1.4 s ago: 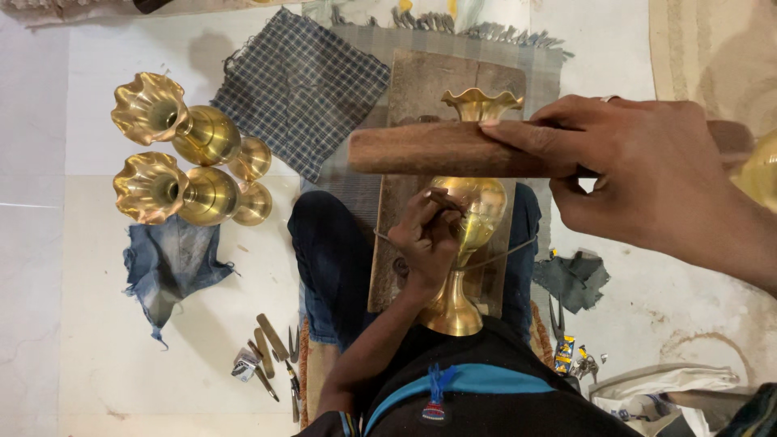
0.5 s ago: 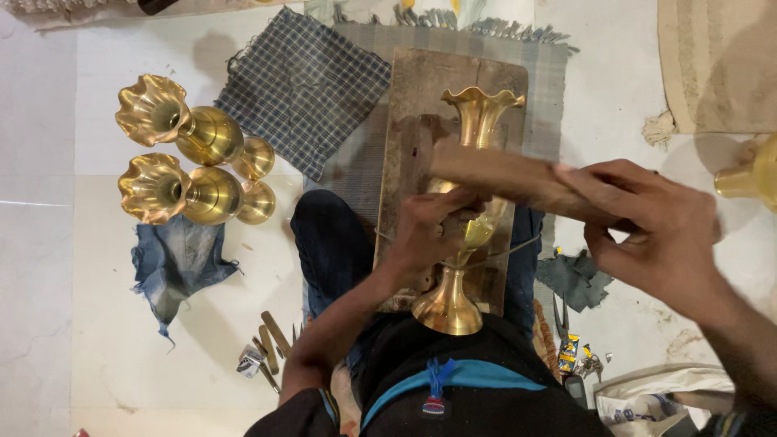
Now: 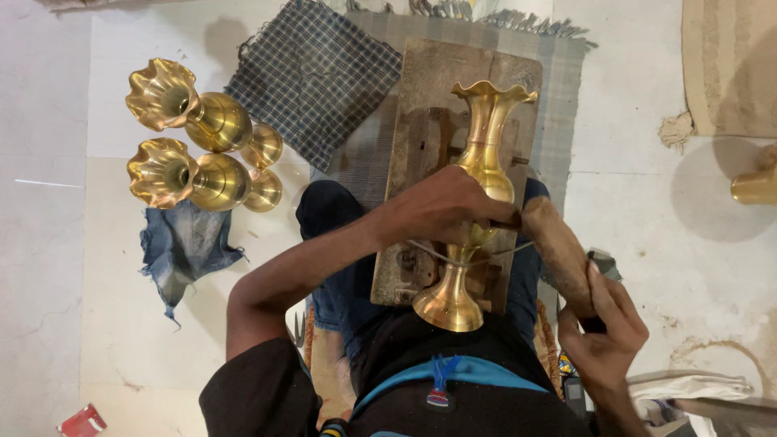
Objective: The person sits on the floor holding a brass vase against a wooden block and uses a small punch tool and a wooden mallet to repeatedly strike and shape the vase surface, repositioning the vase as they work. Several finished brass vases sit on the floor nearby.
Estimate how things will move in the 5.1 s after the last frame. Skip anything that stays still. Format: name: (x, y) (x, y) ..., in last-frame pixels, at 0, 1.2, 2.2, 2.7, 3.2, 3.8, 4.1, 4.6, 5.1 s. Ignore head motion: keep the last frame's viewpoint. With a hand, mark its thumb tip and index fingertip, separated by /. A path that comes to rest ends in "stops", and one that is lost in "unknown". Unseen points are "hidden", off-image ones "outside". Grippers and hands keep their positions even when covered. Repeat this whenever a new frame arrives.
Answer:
wooden mallet stick: (573, 273) (585, 153) (552, 283) (562, 296) (563, 300) (565, 263) (555, 207) (577, 191) (578, 195)
small metal punch: (500, 222) (450, 212) (508, 215) (517, 238) (514, 238) (456, 200) (458, 197) (463, 196) (469, 194)
left hand: (485, 232)/(521, 221) (459, 206)/(465, 198) (487, 218)/(532, 210) (508, 231)/(520, 239) (498, 229)/(520, 236) (453, 200)/(460, 181) (450, 194)/(451, 176) (457, 204)/(465, 187) (452, 200)/(477, 179)
right hand: (573, 305)/(594, 265) (610, 193)/(522, 152) (526, 298)/(563, 257) (530, 295)/(575, 271) (540, 281)/(563, 277) (540, 296)/(567, 259) (557, 244)/(576, 194) (584, 215)/(526, 171) (604, 236)/(586, 179)

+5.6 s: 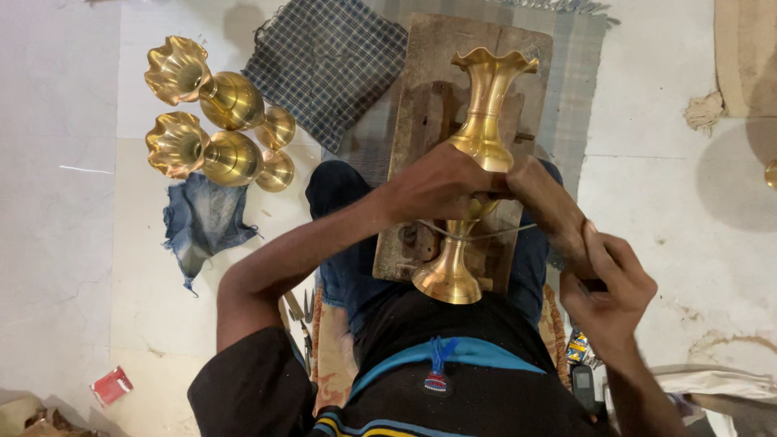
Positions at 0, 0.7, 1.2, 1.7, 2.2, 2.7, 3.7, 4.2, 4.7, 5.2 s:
wooden mallet stick: (565, 227) (559, 272) (543, 263) (547, 247) (534, 203) (576, 191) (553, 232) (527, 255) (470, 307) (464, 324)
small metal punch: (490, 194) (510, 202) (505, 210) (490, 193) (446, 185) (457, 187) (480, 193) (486, 212) (394, 152) (395, 196)
left hand: (485, 201)/(510, 191) (490, 200)/(532, 202) (478, 198)/(520, 207) (469, 202)/(498, 185) (439, 191)/(451, 171) (440, 192)/(443, 179) (464, 212)/(493, 186) (457, 208)/(494, 205) (412, 151)/(402, 136) (411, 201)/(405, 177)
right hand: (572, 264)/(601, 220) (534, 270)/(572, 254) (534, 266)/(581, 249) (552, 292)/(590, 244) (547, 247)/(556, 188) (555, 223)/(497, 160) (560, 266)/(580, 224) (521, 276)/(553, 253) (473, 318)/(468, 274) (469, 313)/(458, 293)

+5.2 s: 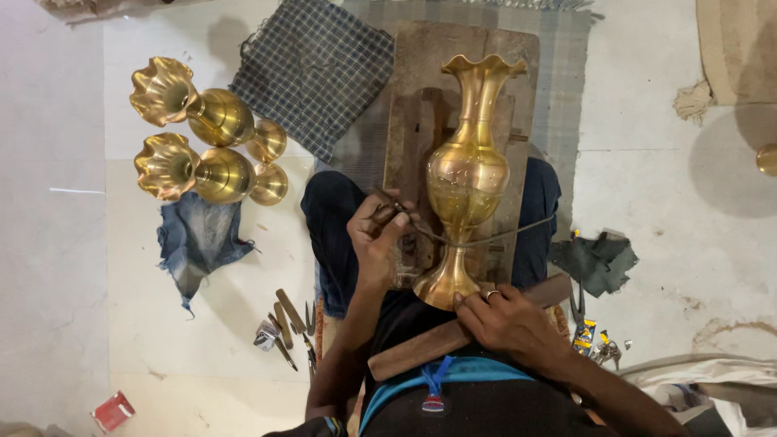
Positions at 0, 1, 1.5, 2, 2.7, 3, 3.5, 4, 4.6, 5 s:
wooden mallet stick: (467, 328) (527, 225) (561, 181) (544, 198) (589, 195) (565, 198) (549, 193) (530, 189) (547, 241) (530, 261)
small metal punch: (391, 204) (449, 201) hidden hidden hidden (440, 205) hidden hidden (496, 211) (487, 223)
left hand: (407, 208)/(400, 184) (443, 201)/(452, 197) (440, 203)/(444, 187) (444, 201)/(444, 205) (459, 218)/(457, 201) (444, 205)/(451, 195) (450, 211)/(445, 197) (455, 227)/(456, 194) (471, 231)/(493, 206) (468, 226)/(497, 217)
right hand: (473, 316)/(460, 296) (527, 262)/(540, 208) (564, 222)/(487, 170) (547, 234)/(455, 179) (586, 229)/(507, 178) (574, 233)/(522, 175) (533, 217)/(470, 176) (542, 215)/(517, 156) (545, 282)/(568, 229) (525, 284)/(549, 252)

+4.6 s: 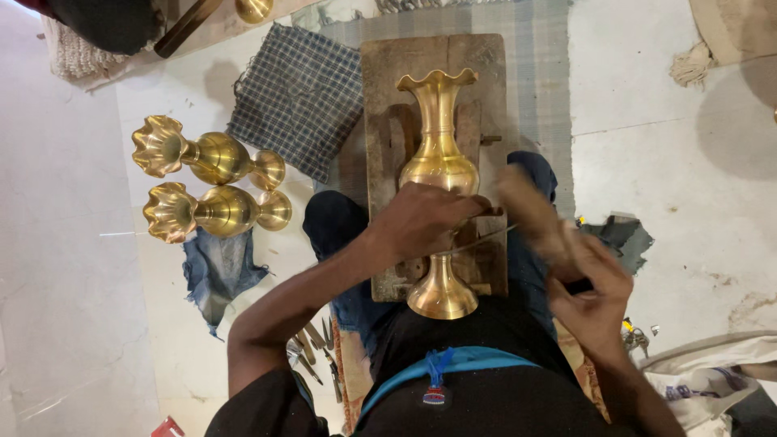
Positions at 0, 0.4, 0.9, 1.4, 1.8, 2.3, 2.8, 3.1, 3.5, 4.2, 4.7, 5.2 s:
wooden mallet stick: (546, 234) (532, 256) (552, 254) (537, 256) (532, 253) (553, 228) (566, 254) (566, 257) (589, 216) (541, 177) (527, 177) (519, 183)
small metal punch: (488, 211) (481, 224) (481, 208) (485, 216) (479, 219) (477, 188) (491, 213) (494, 215) (488, 203) (410, 183) (436, 199) (441, 202)
left hand: (467, 233)/(485, 207) (463, 229)/(490, 217) (452, 216)/(488, 200) (464, 227)/(495, 207) (456, 221)/(489, 210) (461, 209)/(483, 178) (470, 215)/(501, 209) (465, 212)/(499, 207) (459, 218)/(492, 189) (428, 201)/(422, 185) (443, 207)/(444, 198) (441, 209)/(436, 212)
right hand: (551, 276)/(565, 220) (530, 280)/(548, 246) (525, 264)/(548, 239) (527, 277)/(552, 243) (529, 277)/(550, 243) (500, 244)/(508, 228) (540, 288)/(570, 255) (553, 280)/(574, 254) (586, 256)/(619, 209) (528, 229)/(544, 166) (542, 225)/(547, 168) (548, 204)/(458, 177)

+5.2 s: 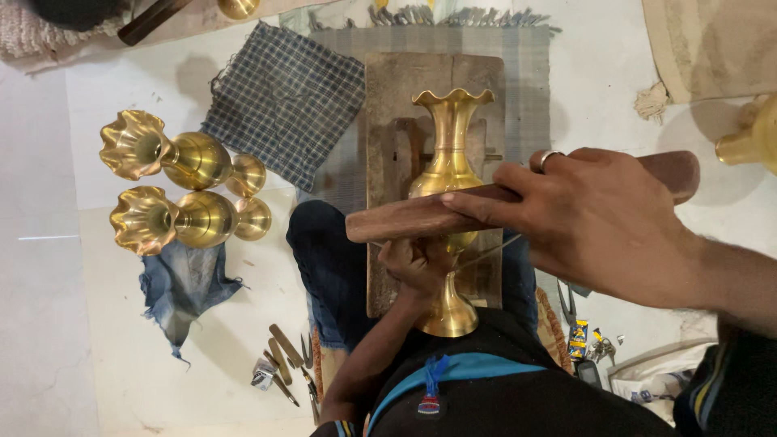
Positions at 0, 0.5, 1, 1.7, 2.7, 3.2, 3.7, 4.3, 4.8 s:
wooden mallet stick: (520, 202) (529, 191) (510, 194) (519, 246) (520, 260) (542, 253) (534, 213) (524, 187) (491, 185)
small metal punch: (436, 216) (441, 218) (447, 221) (458, 221) (485, 223) (482, 224) (443, 215) (422, 217) (408, 233)
left hand: (434, 223)/(428, 226) (427, 230)/(434, 223) (443, 250)/(451, 214) (461, 257)/(479, 228) (447, 216)/(503, 212) (444, 222)/(491, 218) (438, 238)/(451, 206) (426, 216)/(429, 213) (420, 227)/(422, 221)
right hand: (546, 222)/(459, 193) (552, 227)/(470, 183) (549, 221)/(514, 171) (541, 288)/(549, 247) (512, 295)/(535, 250) (541, 290)/(569, 250) (569, 249)/(537, 188) (560, 218)/(493, 160) (526, 219)/(454, 161)

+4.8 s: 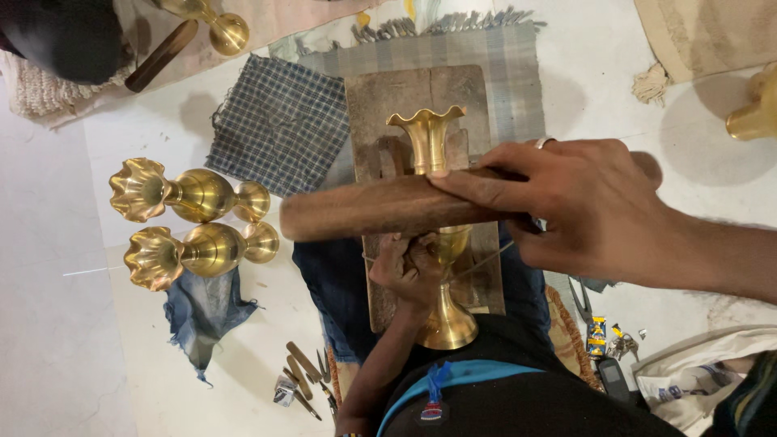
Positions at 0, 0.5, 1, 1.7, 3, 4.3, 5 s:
wooden mallet stick: (474, 195) (489, 196) (509, 197) (515, 255) (529, 187) (506, 172) (470, 160)
small metal punch: (407, 245) (428, 231) (450, 217) (475, 226) (444, 200) (425, 221) (430, 209)
left hand: (418, 238)/(419, 232) (423, 232)/(429, 218) (433, 252)/(443, 214) (435, 227)/(485, 221) (434, 240)/(448, 188) (424, 223)/(432, 220) (428, 217)/(429, 204)
right hand: (514, 225)/(433, 177) (526, 216)/(456, 176) (547, 242)/(523, 172) (507, 286)/(524, 234) (585, 230)/(544, 159) (552, 199)/(464, 145) (519, 191)/(440, 120)

